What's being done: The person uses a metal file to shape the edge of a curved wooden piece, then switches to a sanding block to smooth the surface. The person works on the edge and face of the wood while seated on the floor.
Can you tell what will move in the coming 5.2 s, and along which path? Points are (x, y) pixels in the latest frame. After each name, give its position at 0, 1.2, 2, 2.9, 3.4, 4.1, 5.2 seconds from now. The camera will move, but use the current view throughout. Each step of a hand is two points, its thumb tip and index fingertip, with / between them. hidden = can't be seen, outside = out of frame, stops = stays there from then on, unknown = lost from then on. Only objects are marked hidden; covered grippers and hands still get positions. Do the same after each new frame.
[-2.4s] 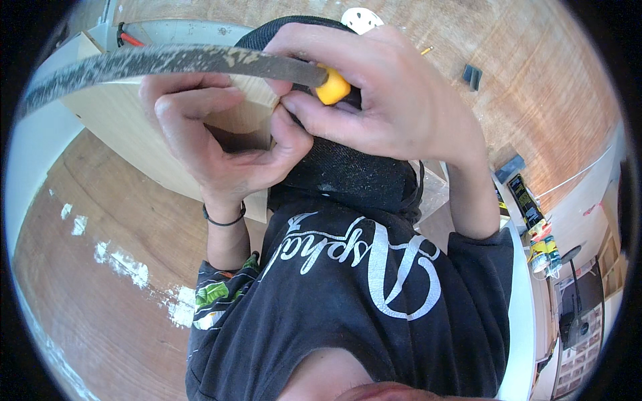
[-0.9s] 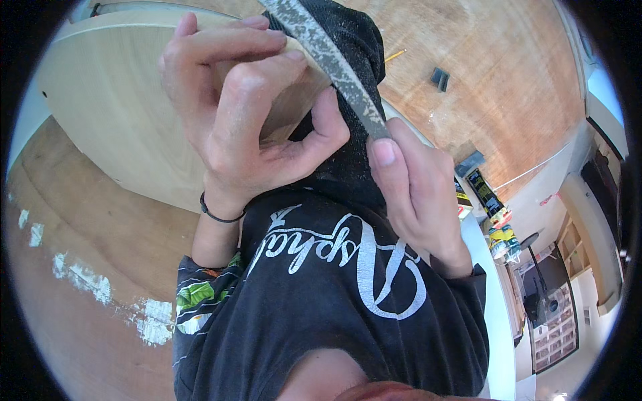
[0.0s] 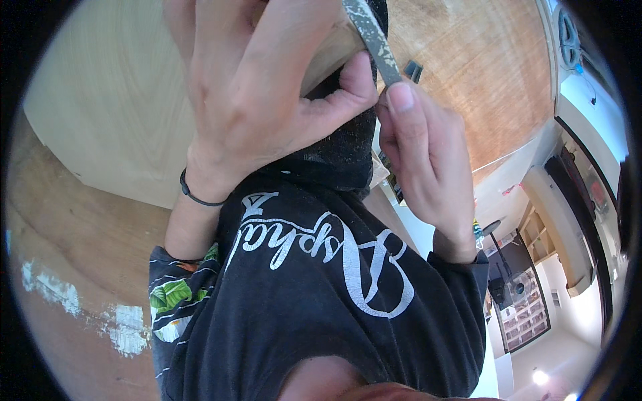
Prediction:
light wooden panel: (135, 100) (142, 100) (142, 95) (158, 82) (145, 71) (168, 59) (139, 97)
metal file with yellow and black handle: (375, 42) (375, 34) (360, 29) (356, 16) (428, 41) (424, 25) outside
left hand: (340, 39)/(330, 22) (334, 31)/(321, 16) (320, 43)/outside (328, 42)/outside (291, 43)/(327, 17) (300, 36)/outside (308, 27)/outside
right hand: (404, 83)/(390, 135) (404, 77)/(394, 119) (396, 69)/(389, 108) (382, 51)/(379, 83) (376, 70)/(378, 44) (374, 52)/(377, 14) (359, 22)/(361, 5)

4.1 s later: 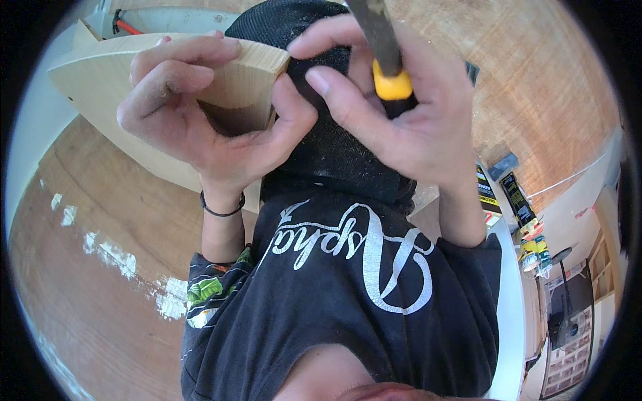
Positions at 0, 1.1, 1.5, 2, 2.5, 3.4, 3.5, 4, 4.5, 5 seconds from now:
light wooden panel: (150, 140) (152, 152) (155, 146) (150, 146) (150, 123) (154, 123) stops
metal file with yellow and black handle: (375, 28) (317, 18) (278, 25) (333, 15) (327, 47) (332, 57) (327, 53) (328, 52) (327, 57) (355, 20)
left hand: (271, 76)/(190, 72) (284, 62)/(192, 76) (284, 67)/(184, 72) (292, 76)/(194, 53) (289, 78)/(265, 63) (295, 80)/(265, 64) (295, 79)/(264, 63) (297, 68)/(272, 50) (296, 68)/(268, 53) (284, 64)/(261, 48)
right hand: (322, 80)/(310, 40) (302, 52)/(303, 32) (301, 63)/(286, 41) (297, 41)/(305, 24) (372, 98)/(365, 120) (360, 111)/(374, 139) (359, 109)/(373, 136) (361, 110)/(374, 131) (364, 116)/(379, 134) (360, 62)/(364, 86)

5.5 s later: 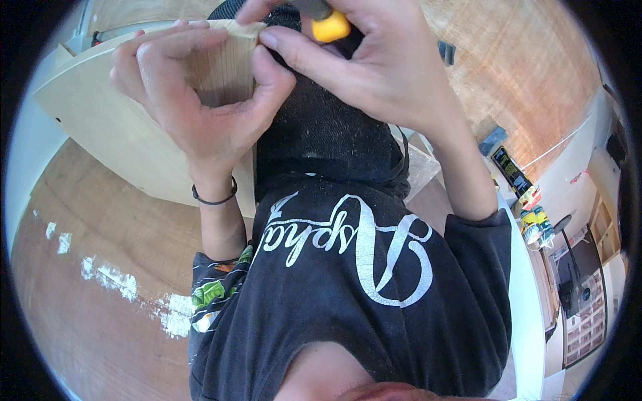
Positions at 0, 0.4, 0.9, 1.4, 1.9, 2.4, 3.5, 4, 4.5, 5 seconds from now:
light wooden panel: (140, 130) (139, 131) (138, 132) (141, 132) (141, 135) (141, 138) (136, 113) (138, 111) (139, 117) (144, 120)
metal file with yellow and black handle: (309, 6) (302, 4) (213, 6) (195, 31) (200, 30) (179, 48) (304, 13) (271, 18) (299, 25) (307, 20)
left hand: (249, 54)/(221, 30) (243, 59)/(216, 36) (246, 61)/(215, 42) (256, 60)/(204, 27) (263, 52)/(203, 25) (256, 55)/(210, 29) (264, 52)/(242, 28) (263, 60)/(244, 32) (277, 54)/(253, 29) (277, 51)/(255, 29)
right hand: (274, 36)/(257, 4) (288, 35)/(281, 16) (284, 36)/(278, 17) (294, 38)/(289, 23) (287, 49)/(283, 21) (278, 32)/(272, 11) (344, 54)/(336, 76) (317, 46)/(341, 80) (340, 72)/(360, 98) (352, 67)/(370, 108)

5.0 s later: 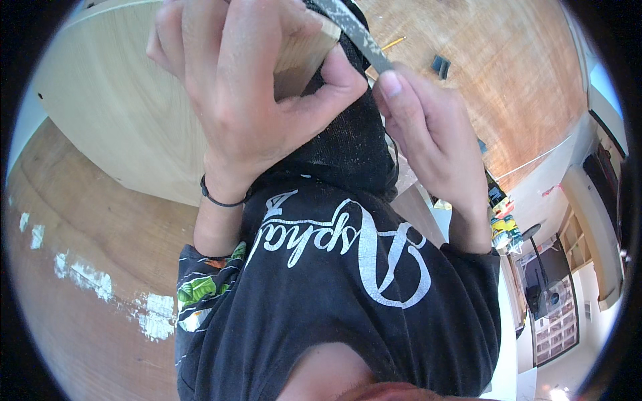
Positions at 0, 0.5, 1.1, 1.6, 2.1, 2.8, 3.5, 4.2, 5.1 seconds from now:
light wooden panel: (150, 105) (148, 101) (144, 105) (143, 109) (146, 107) (151, 95) (148, 110) (140, 121) (151, 120)
metal file with yellow and black handle: (351, 26) (373, 22) (354, 32) (351, 28) (333, 12) (342, 0) outside (445, 4) hidden
left hand: (314, 52)/(313, 26) (314, 52)/(319, 23) (317, 54)/(318, 25) (318, 53)/(319, 26) (315, 47)/(311, 23) (316, 50)/(316, 23) (304, 45)/(285, 23) (369, 20)/(363, 16) (403, 38)/outside
right hand: (392, 87)/(392, 125) (396, 77)/(397, 112) (385, 92)/(390, 119) (386, 79)/(388, 119) (363, 44)/(366, 93) (360, 28)/(369, 63) (345, 55)/(342, 21) (418, 24)/(408, 22) unknown

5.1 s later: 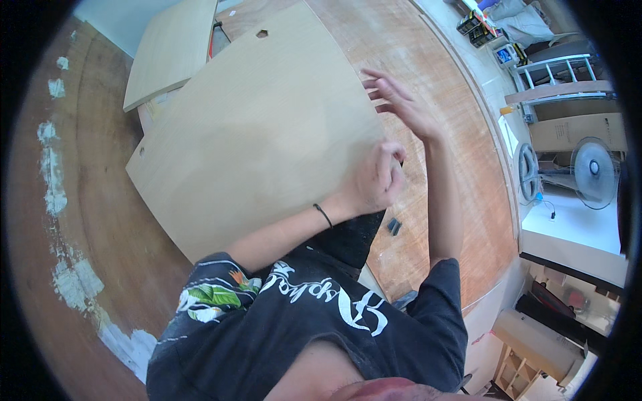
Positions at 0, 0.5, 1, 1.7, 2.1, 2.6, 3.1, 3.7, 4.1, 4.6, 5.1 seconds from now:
light wooden panel: (263, 140) (288, 149) (317, 162) (318, 164) (312, 165) (322, 168) (340, 161) (339, 158) (351, 158) (349, 158) (341, 161)
metal file with yellow and black handle: hidden hidden hidden (388, 206) (388, 206) (388, 206) (382, 201) (374, 210) stops
left hand: (394, 171)/(399, 151) (299, 123)/(303, 113) (249, 49)/(234, 70) (251, 55)/(236, 73) (282, 52)/(265, 58) (384, 81)/(378, 77) (392, 90)/(391, 84) (392, 80)/(389, 82) (378, 136)/(405, 92) (380, 140)/(396, 101) (401, 105)/(405, 76)
right hand: (379, 80)/(363, 81) (375, 88)/(367, 97) (413, 154)/(397, 155) (416, 131)/(402, 141) (420, 102)/(404, 102) (385, 236)/(394, 240) (369, 217)/(379, 216) (379, 224)/(395, 224) (381, 227)/(395, 229) (384, 225)/(400, 229) (370, 215)/(373, 218)

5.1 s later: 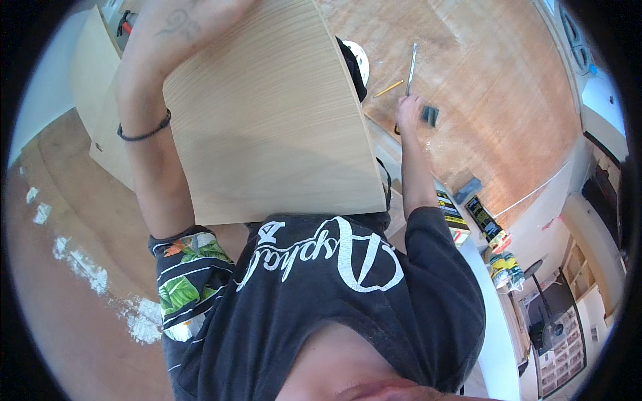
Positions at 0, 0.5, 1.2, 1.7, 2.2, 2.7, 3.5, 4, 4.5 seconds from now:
light wooden panel: (261, 115) (261, 118) (267, 118) (263, 117) (268, 120) (261, 114) (263, 117) (266, 128) (226, 108)
metal file with yellow and black handle: (409, 85) (421, 67) (336, 82) (310, 75) (295, 112) (324, 83) (343, 39) (443, 40) (465, 48)
left hand: outside outside outside outside outside outside outside (328, 38)/outside (316, 111)/(322, 48)
right hand: (403, 97)/(408, 99) (423, 104)/(419, 98) (399, 140)/(411, 146) (389, 114)/(412, 122) (376, 79)/(398, 91) (378, 111)/(405, 120) (370, 97)/(400, 102) (422, 52)/(430, 56) (418, 107)/(436, 105)

